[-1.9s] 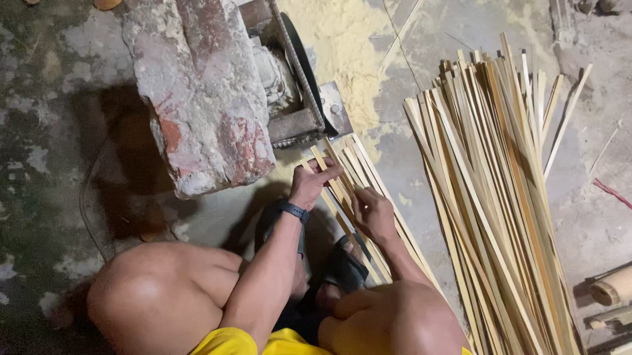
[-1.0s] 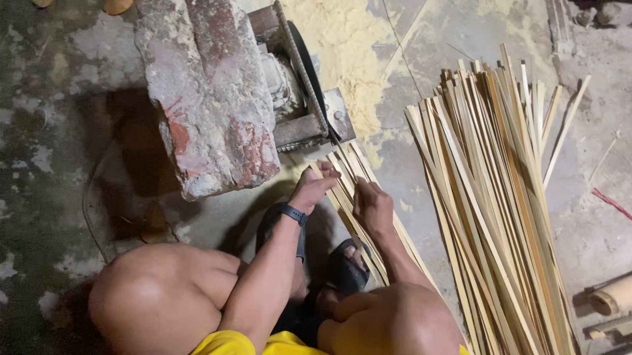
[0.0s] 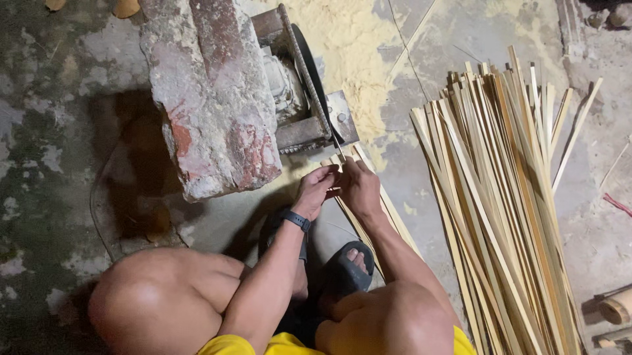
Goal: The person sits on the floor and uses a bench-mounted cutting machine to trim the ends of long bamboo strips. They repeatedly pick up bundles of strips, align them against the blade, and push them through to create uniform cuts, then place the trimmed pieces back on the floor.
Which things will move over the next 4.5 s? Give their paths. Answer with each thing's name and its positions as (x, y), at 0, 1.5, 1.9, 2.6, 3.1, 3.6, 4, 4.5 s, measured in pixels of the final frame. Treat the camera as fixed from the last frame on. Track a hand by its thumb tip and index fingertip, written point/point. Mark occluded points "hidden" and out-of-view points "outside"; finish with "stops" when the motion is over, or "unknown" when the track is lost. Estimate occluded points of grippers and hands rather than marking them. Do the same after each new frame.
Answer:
small bundle of bamboo strips: (393, 237) (445, 341) outside outside outside hidden hidden hidden
left hand: (334, 173)/(339, 167) (385, 236)/(386, 234) (398, 272)/(409, 272) outside (396, 351)/(402, 337) (433, 310)/(432, 295) (454, 259)/(448, 259) (463, 248)/(458, 249)
right hand: (345, 172)/(343, 165) (412, 314)/(426, 302) outside outside outside outside (485, 285)/(519, 275) (452, 283)/(483, 271)

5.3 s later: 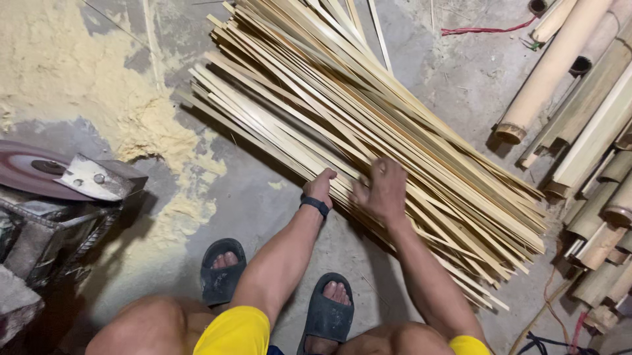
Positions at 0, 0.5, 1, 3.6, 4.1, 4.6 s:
thick bundle of bamboo strips: (341, 185) (332, 191) (331, 193) outside outside outside
right hand: (354, 188)/(370, 163) (388, 160)/(393, 140) (399, 158)/(406, 146) unknown

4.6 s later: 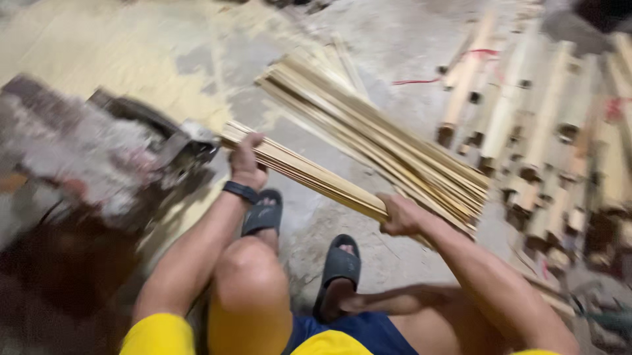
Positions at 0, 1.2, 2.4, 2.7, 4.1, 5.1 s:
thick bundle of bamboo strips: (355, 197) (315, 184) (304, 176) (301, 166) (302, 174) (306, 176)
left hand: (258, 134)/(255, 134) (242, 156)/(245, 155) (242, 150)/(246, 150) (242, 146)/(246, 142) (241, 152)/(247, 151) (246, 150)/(247, 151)
right hand: (382, 224)/(375, 205) (278, 159)/(278, 158) (268, 139)/(258, 128) (279, 145)/(275, 139) (268, 134)/(258, 125) (260, 136)/(252, 128)

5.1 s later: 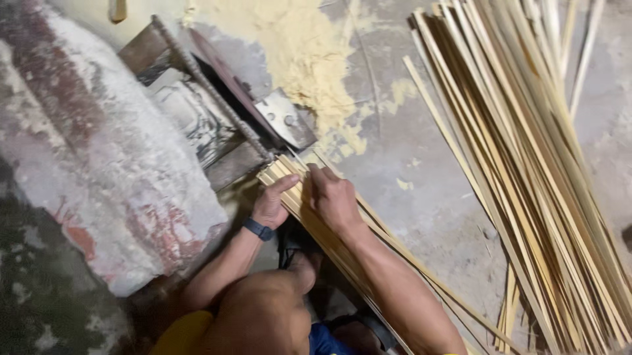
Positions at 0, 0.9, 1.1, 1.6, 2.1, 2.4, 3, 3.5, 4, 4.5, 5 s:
thick bundle of bamboo strips: (351, 261) (343, 260) (343, 259) (339, 258) (342, 259) (340, 256) (340, 258) (340, 257) (339, 258) stops
left hand: (294, 178)/(297, 173) (290, 180)/(296, 175) (292, 180)/(297, 175) (291, 177)/(297, 174) (290, 184)/(296, 182) (286, 178)/(291, 176) (291, 181)/(296, 175) (291, 178)/(297, 173) (291, 183)/(294, 177) (287, 184)/(293, 172) (280, 197)/(288, 178)
right hand: (315, 186)/(310, 168) (313, 197)/(307, 171) (309, 198)/(301, 166) (326, 200)/(327, 190) (306, 191)/(300, 165) (314, 191)/(309, 175) (311, 197)/(304, 167) (320, 203)/(317, 190) (315, 197)/(306, 171) (323, 201)/(321, 190) (312, 195)/(308, 176)

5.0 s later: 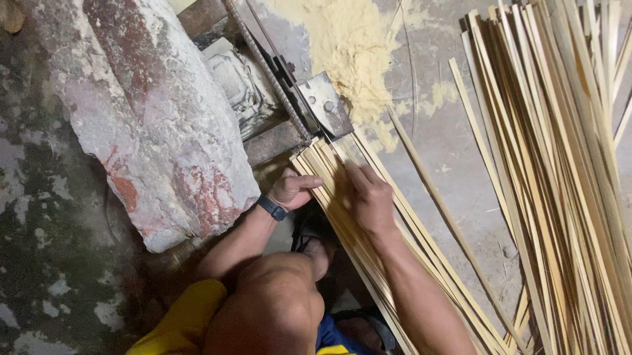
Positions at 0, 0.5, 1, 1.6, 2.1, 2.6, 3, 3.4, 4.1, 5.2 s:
left hand: (317, 180)/(326, 163) (325, 176)/(331, 161) (322, 171)/(324, 155) (323, 176)/(334, 161) (323, 169)/(334, 158) (317, 183)/(341, 143) (328, 169)/(339, 155) (328, 171)/(337, 162) (324, 170)/(336, 168) (326, 172)/(330, 168)
right hand: (351, 183)/(351, 163) (361, 196)/(362, 183) (347, 178)/(342, 156) (358, 183)/(356, 167) (364, 189)/(365, 175) (357, 208)/(368, 194) (357, 212)/(363, 201) (369, 203)/(368, 199) (366, 190)/(361, 175) (349, 195)/(347, 159)

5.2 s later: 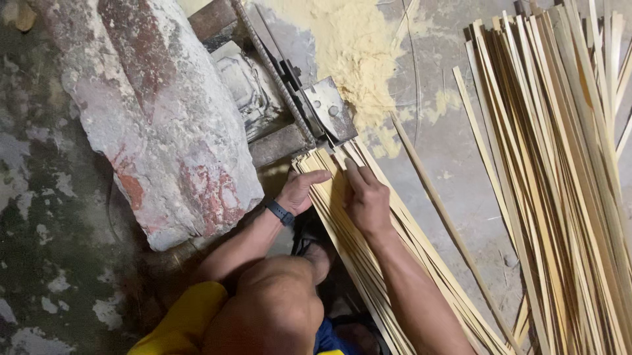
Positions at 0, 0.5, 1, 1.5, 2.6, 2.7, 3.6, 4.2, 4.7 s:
left hand: (326, 174)/(329, 171) (326, 170)/(332, 164) (325, 172)/(331, 172) (327, 169)/(333, 163) (330, 168)/(336, 161) (329, 168)/(336, 159) (328, 166)/(333, 162) (328, 173)/(331, 170) (333, 167)/(336, 164)
right hand: (350, 196)/(348, 160) (361, 197)/(364, 185) (339, 175)/(338, 156) (356, 193)/(356, 181) (356, 197)/(358, 189) (355, 196)/(358, 190) (351, 176)/(345, 154) (349, 186)/(345, 157) (364, 195)/(364, 182)

